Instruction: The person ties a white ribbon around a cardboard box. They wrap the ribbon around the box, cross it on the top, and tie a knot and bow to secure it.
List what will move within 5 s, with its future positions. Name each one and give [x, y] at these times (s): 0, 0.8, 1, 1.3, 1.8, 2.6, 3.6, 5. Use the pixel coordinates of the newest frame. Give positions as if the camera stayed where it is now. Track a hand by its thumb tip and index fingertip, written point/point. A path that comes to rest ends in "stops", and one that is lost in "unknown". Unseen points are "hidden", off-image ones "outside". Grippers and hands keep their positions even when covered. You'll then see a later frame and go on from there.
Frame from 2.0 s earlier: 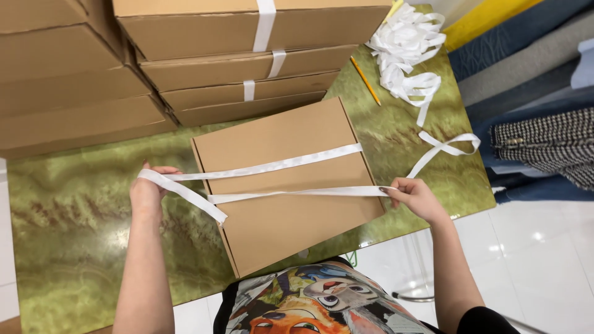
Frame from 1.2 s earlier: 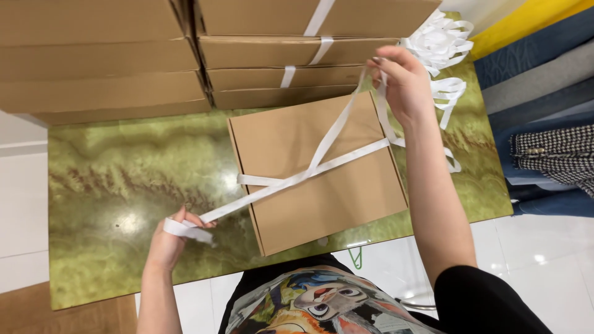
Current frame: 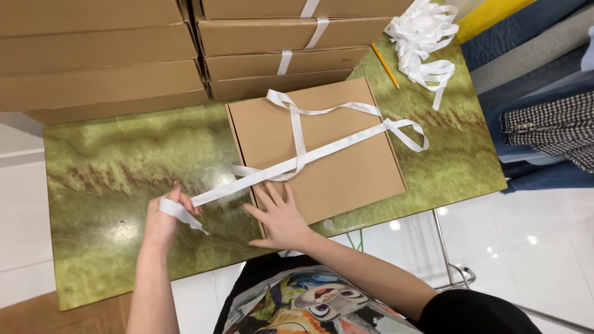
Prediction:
flat brown cardboard box: [316, 156] [316, 156] [316, 156] [316, 156] [316, 156] [311, 153] [349, 176] [341, 182]
long white ribbon: [299, 161] [277, 175] [277, 177] [283, 187] [296, 186] [316, 163] [357, 193] [365, 192]
left hand: [179, 183]/[194, 208] [119, 215]/[135, 246] [130, 226]/[144, 258] [217, 258]/[220, 275] [325, 297]/[336, 263] [267, 105]/[252, 91] [305, 202]/[284, 206] [178, 132]/[177, 121]
right hand: [253, 244]/[245, 205] [252, 236]/[249, 206] [252, 237]/[247, 209] [275, 208]/[263, 222] [316, 216]/[313, 224] [367, 201]/[359, 211] [410, 201]/[407, 209] [420, 200]/[420, 205]

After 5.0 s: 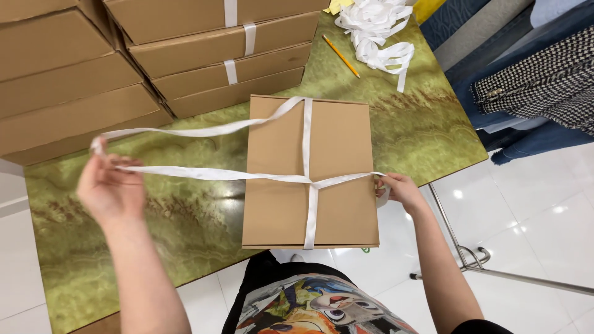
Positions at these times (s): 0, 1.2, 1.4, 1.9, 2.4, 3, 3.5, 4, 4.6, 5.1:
long white ribbon: [309, 181] [311, 108] [307, 103] [290, 108] [270, 102] [275, 100] [293, 106] [298, 141] [298, 142] [300, 137]
left hand: [105, 151]/[102, 141] [164, 154]/[167, 150] [186, 155]/[188, 150] [231, 161]/[234, 171] [237, 156]/[238, 164] [236, 152]/[235, 153] [232, 146]/[230, 148] [221, 156]/[223, 167] [271, 141]/[262, 122] [262, 139]/[258, 140]
right hand: [381, 182]/[381, 187] [403, 71]/[415, 105] [390, 55]/[399, 91] [344, 44]/[355, 88] outside/[326, 53] [524, 73]/[527, 106] [556, 126]/[564, 143] [416, 150]/[429, 148] [308, 155]/[318, 146] [324, 154]/[326, 161]

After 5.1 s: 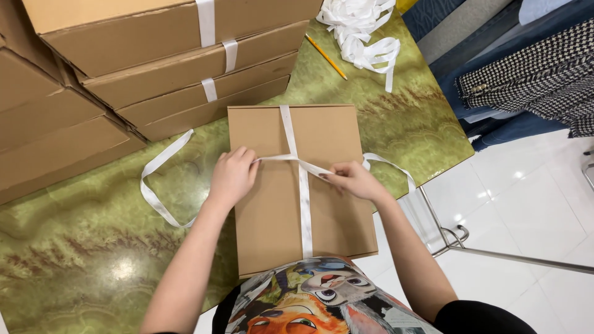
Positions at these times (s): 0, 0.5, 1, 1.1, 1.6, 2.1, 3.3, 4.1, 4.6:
flat brown cardboard box: [300, 186] [300, 186] [300, 186] [300, 186] [300, 186] [299, 183] [302, 182] [356, 143] [362, 222]
long white ribbon: [298, 161] [304, 165] [305, 164] [305, 164] [303, 161] [304, 162] [306, 162] [345, 142] [362, 214]
left hand: [255, 165]/[251, 166] [230, 181]/[226, 186] [217, 183]/[214, 187] [217, 183]/[217, 184] [209, 183]/[195, 167] [243, 167]/[242, 180] [251, 160]/[238, 175] [220, 182]/[249, 159] [243, 228]/[247, 192]
right hand: [326, 178]/[329, 186] [372, 169]/[376, 179] [379, 161]/[384, 170] [375, 158]/[378, 164] [385, 165]/[390, 166] [356, 177]/[358, 190] [338, 138]/[345, 150] [476, 150]/[445, 124] [475, 202]/[445, 173]

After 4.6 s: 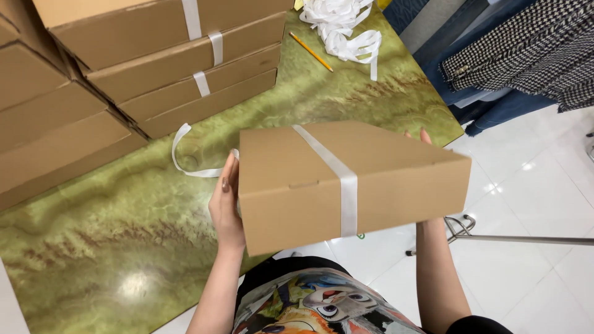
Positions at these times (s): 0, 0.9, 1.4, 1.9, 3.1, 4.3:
flat brown cardboard box: [343, 181] [307, 185] stops
long white ribbon: [345, 178] [303, 186] [304, 187] [297, 182] [297, 167] [302, 179]
left hand: [227, 178]/[232, 153] [241, 209]/[243, 192] [193, 166]/[207, 150] [187, 109]/[203, 89] [303, 145]/[311, 105] [319, 184]/[321, 171]
right hand: [447, 154]/[421, 135] [382, 181]/[386, 161] [435, 123]/[425, 111] [357, 33]/[345, 27] [329, 138]/[314, 146] [338, 145]/[321, 154]

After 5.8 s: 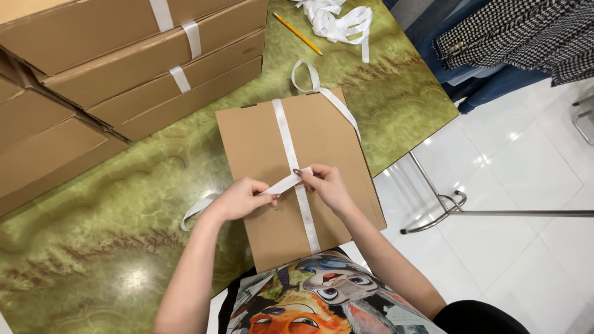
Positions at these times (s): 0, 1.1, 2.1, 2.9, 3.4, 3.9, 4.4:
left hand: [277, 198]/[278, 205] [268, 190]/[270, 198] [285, 185]/[291, 187] [295, 178]/[298, 185] [277, 191]/[278, 194] [275, 194]/[274, 196] [272, 191]/[275, 191]
right hand: [297, 173]/[298, 180] [294, 191]/[295, 187] [296, 188]/[295, 185] [307, 175]/[305, 177] [387, 161]/[385, 164] [423, 160]/[421, 166] [426, 158]/[422, 163]

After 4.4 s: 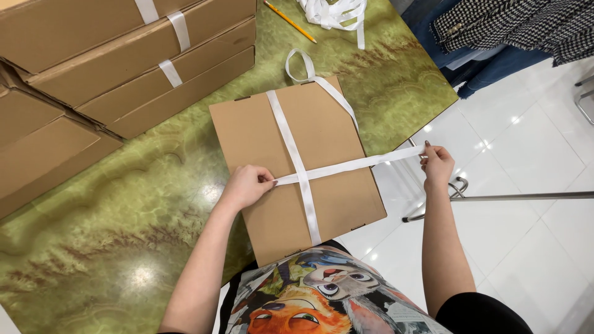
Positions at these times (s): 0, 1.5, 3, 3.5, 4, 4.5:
long white ribbon: [303, 175] [281, 185] [300, 178] stops
left hand: [271, 185]/[274, 184] [245, 203]/[240, 197] [271, 188]/[269, 187] [271, 184]/[269, 187] [272, 183]/[270, 186] [274, 179]/[269, 169]
right hand: [426, 145]/[423, 150] [278, 190]/[280, 187] [325, 178]/[325, 175] [329, 179]/[324, 162] [334, 171]/[331, 175] [342, 164]/[348, 172]

